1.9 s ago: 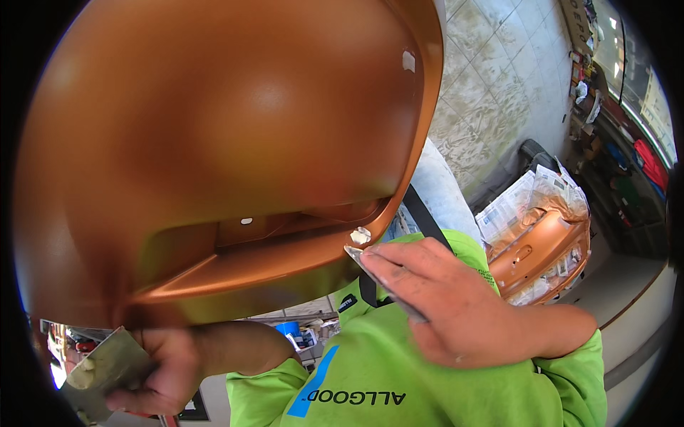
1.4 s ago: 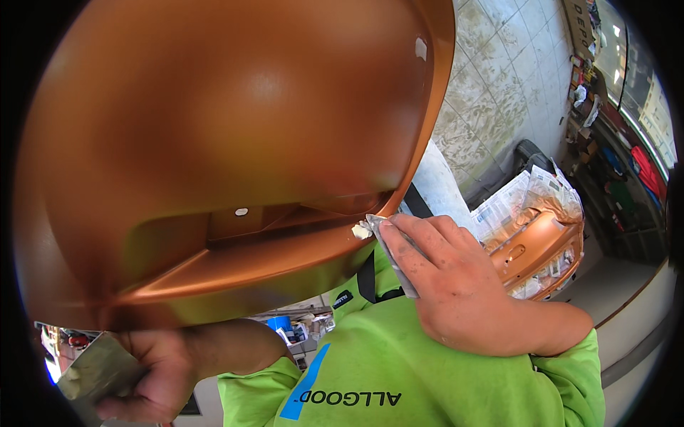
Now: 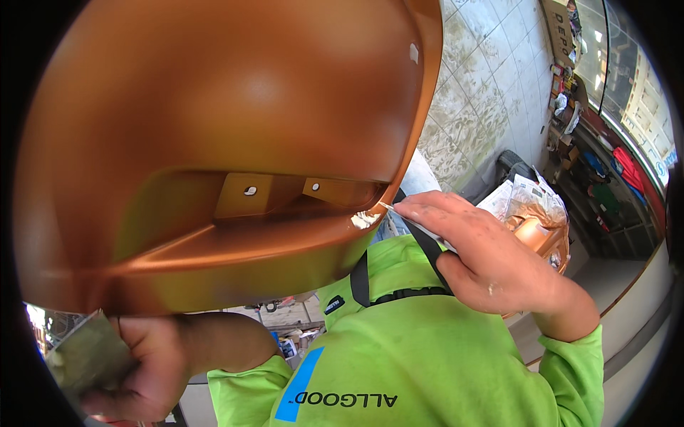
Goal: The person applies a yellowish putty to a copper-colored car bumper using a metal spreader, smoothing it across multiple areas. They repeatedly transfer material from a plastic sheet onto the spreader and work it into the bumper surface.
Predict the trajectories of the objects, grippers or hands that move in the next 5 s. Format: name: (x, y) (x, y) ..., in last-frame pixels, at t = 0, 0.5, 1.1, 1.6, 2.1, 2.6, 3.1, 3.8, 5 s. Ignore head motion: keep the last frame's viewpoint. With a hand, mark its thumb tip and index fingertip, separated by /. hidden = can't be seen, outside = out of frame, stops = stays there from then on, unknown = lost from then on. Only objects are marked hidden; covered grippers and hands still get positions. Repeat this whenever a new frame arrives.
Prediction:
metal putty spreader: (419, 227) (395, 249) (441, 239) (402, 235) (422, 231) (407, 252) (423, 214) (393, 225) (409, 227)
square mixing sheet with yellow putty: (90, 358) (89, 321) (81, 338) (75, 339) (79, 336) (72, 328) hidden hidden hidden
right hand: (448, 259)/(403, 210) (418, 274)/(370, 223) (462, 254)/(411, 220) (423, 253)/(377, 215) (444, 247)/(389, 217) (442, 270)/(385, 228) (423, 239)/(410, 221) (382, 255)/(375, 227) (432, 250)/(407, 204)

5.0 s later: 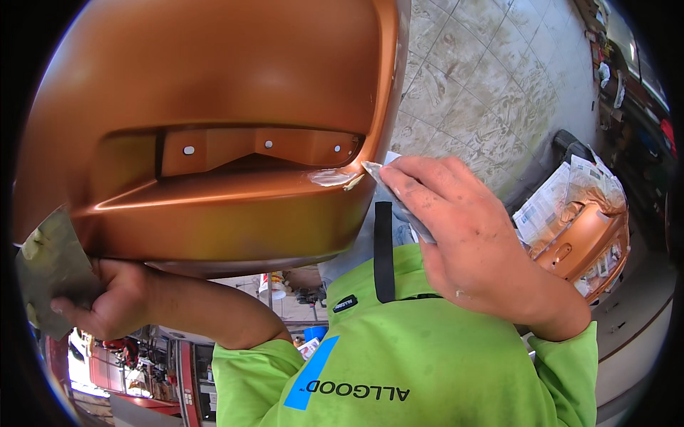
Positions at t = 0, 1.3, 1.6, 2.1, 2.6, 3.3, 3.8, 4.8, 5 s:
metal putty spreader: (400, 203) (518, 209) (580, 139) (585, 23) outside hidden hidden hidden hidden
square mixing sheet with yellow putty: (56, 272) (467, 179) (573, 111) outside outside outside hidden hidden hidden
left hand: (52, 305)/(41, 293) (471, 206)/(445, 165) (577, 138)/(554, 97) (511, 5)/outside outside unknown
right hand: (438, 234)/(389, 171) (505, 230)/(524, 227) (576, 165)/(572, 150) (594, 57)/(582, 38) outside unknown

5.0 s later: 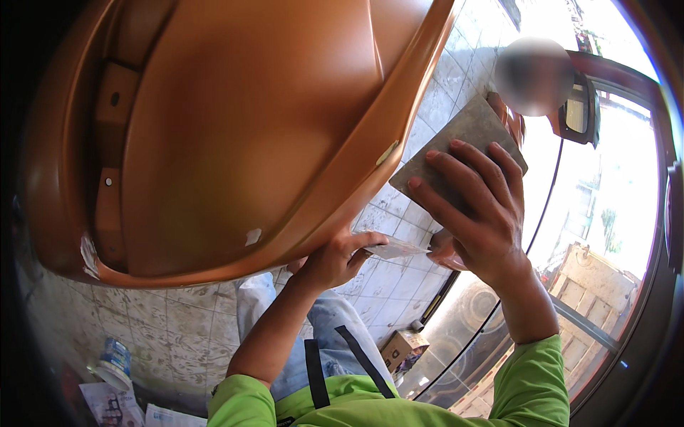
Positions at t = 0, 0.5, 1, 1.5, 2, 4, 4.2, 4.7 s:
metal putty spreader: (460, 162) (449, 191) (456, 188) (483, 219) (444, 131) (409, 151) (397, 168) (376, 182)
square mixing sheet with yellow putty: (395, 249) (391, 247) (385, 248) (382, 255) (358, 222) (337, 207) (339, 205) (351, 232)
left hand: (371, 253)/(388, 241) (370, 253)/(386, 241) (368, 256)/(382, 244) (368, 260)/(376, 251) (358, 231)/(359, 220) (335, 216)/(334, 206) (334, 214)/(331, 200) (357, 245)/(334, 234)
right hand: (427, 234)/(417, 181) (471, 214)/(458, 176) (466, 176)/(466, 131) (498, 220)/(493, 181) (448, 149)/(447, 114) (406, 149)/(416, 150) (395, 164)/(400, 177) (380, 193)/(375, 202)

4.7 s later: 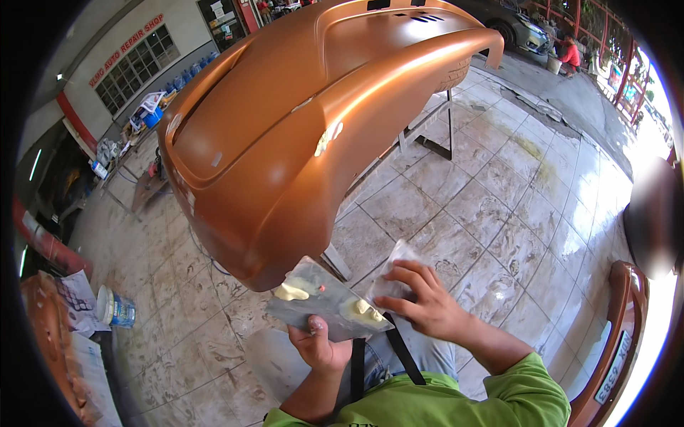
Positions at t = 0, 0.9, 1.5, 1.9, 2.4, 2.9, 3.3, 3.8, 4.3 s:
metal putty spreader: (395, 273) (398, 126) (376, 171) (383, 128) (387, 137) (367, 131) (376, 147) (364, 158) (375, 193)
square mixing sheet with yellow putty: (326, 303) (312, 287) stops
left hand: (324, 326)/(304, 291) (303, 300)/(295, 270) (303, 297)/(295, 265) (304, 296)/(296, 263) (301, 299)/(297, 268) (300, 300)/(295, 268) (300, 302)/(297, 267) (298, 303)/(298, 271) (297, 296)/(296, 270)
right hand: (405, 304)/(380, 292) (409, 146)/(374, 100) (382, 191)/(347, 173) (386, 169)/(352, 157) (393, 172)/(357, 162) (384, 155)/(349, 150) (370, 189)/(346, 174) (358, 193)/(337, 176) (377, 203)/(366, 154)

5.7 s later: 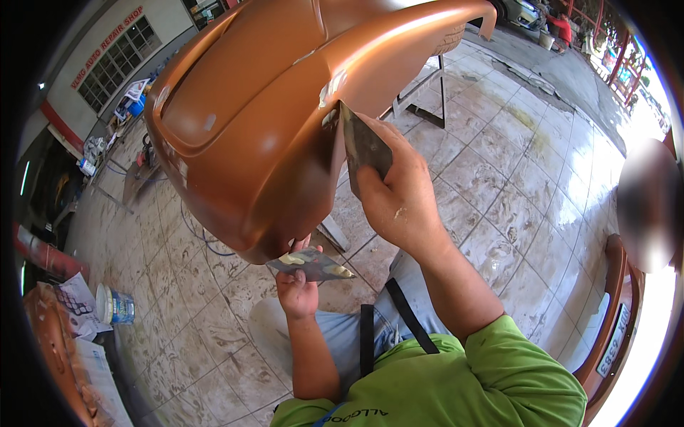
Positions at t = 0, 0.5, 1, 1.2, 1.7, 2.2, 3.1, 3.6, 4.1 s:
metal putty spreader: (363, 149) (349, 84) (379, 131) (378, 138) (440, 286) (477, 287) (504, 32) (469, 15) (468, 16)
square mixing sheet with yellow putty: (310, 266) (312, 265) (317, 264) (319, 266) (398, 250) (431, 255) outside (459, 105) (463, 105)
left hand: (298, 273)/(288, 235) (301, 273)/(288, 234) (306, 272)/(293, 234) (311, 271)/(302, 237) (394, 259)/(390, 247) (422, 261)/(423, 244) outside (459, 109)/(459, 104) (455, 113)/(459, 98)
right hand: (372, 170)/(350, 120) (382, 92)/(344, 76) (400, 141)/(368, 126) (397, 161)/(365, 142) (437, 298)/(431, 278) (486, 308)/(472, 267) (506, 43)/(465, 19) (473, 25)/(450, 15) (475, 26)/(452, 18)

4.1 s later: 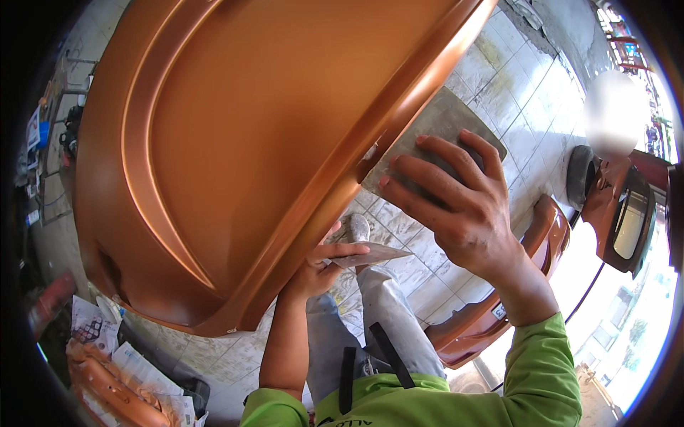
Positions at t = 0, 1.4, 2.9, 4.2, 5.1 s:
metal putty spreader: (433, 155) (463, 247) (486, 159) (539, 24) outside
square mixing sheet with yellow putty: (366, 254) (381, 307) (478, 233) (560, 23) (545, 1)
left hand: (356, 261)/(363, 251) (375, 315)/(393, 309) (478, 251)/(494, 230) (562, 23)/(560, 23) outside/(547, 0)
right hand: (421, 206)/(392, 182) (457, 265)/(452, 242) (496, 177)/(479, 141) (541, 34)/(531, 14) outside

